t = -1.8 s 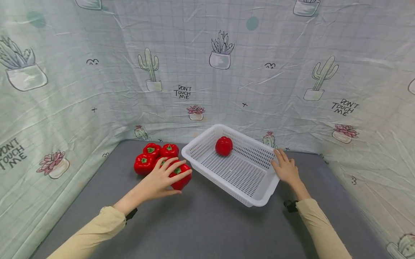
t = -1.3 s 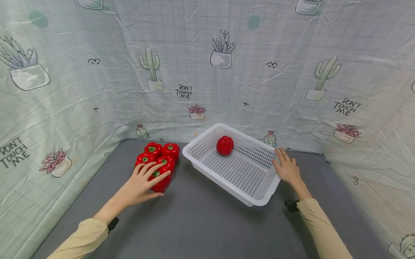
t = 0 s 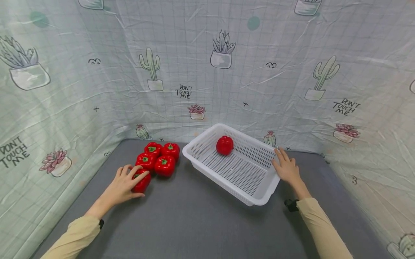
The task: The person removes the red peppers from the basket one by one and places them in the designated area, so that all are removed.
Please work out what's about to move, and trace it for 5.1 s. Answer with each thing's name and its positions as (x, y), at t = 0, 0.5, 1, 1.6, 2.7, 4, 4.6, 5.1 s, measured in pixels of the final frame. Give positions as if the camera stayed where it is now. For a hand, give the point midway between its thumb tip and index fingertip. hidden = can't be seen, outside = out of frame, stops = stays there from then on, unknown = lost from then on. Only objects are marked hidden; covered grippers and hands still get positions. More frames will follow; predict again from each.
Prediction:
left hand: (144, 186) (145, 187) (143, 185) (145, 184) (147, 176) (193, 153) (214, 136) (225, 130)

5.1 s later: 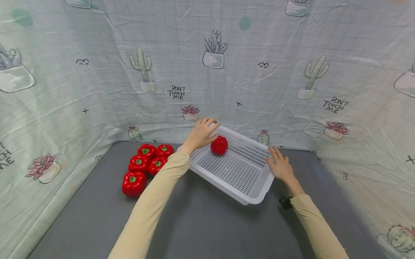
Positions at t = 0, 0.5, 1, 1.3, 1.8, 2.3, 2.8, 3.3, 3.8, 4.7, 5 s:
red bell pepper: (219, 145) (219, 145) (219, 145) (219, 145) (221, 146) (221, 146) (222, 147) (223, 150) (222, 150) (226, 145) (230, 147)
left hand: (219, 130) (222, 135) (221, 142) (221, 144) (222, 146) (217, 143) (220, 147) (224, 147) (226, 146) (227, 147) (230, 149)

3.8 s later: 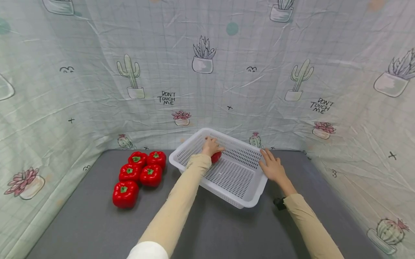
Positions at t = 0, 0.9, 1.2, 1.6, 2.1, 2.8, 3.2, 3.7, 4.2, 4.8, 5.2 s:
red bell pepper: (215, 154) (219, 149) (223, 151) (225, 154) (224, 156) (200, 164) (187, 170) (174, 181) (159, 192) (153, 200) (152, 199)
left hand: (218, 150) (220, 152) (223, 153) (224, 157) (220, 162) (199, 171) (187, 178) (177, 189) (155, 199) (151, 205) (151, 205)

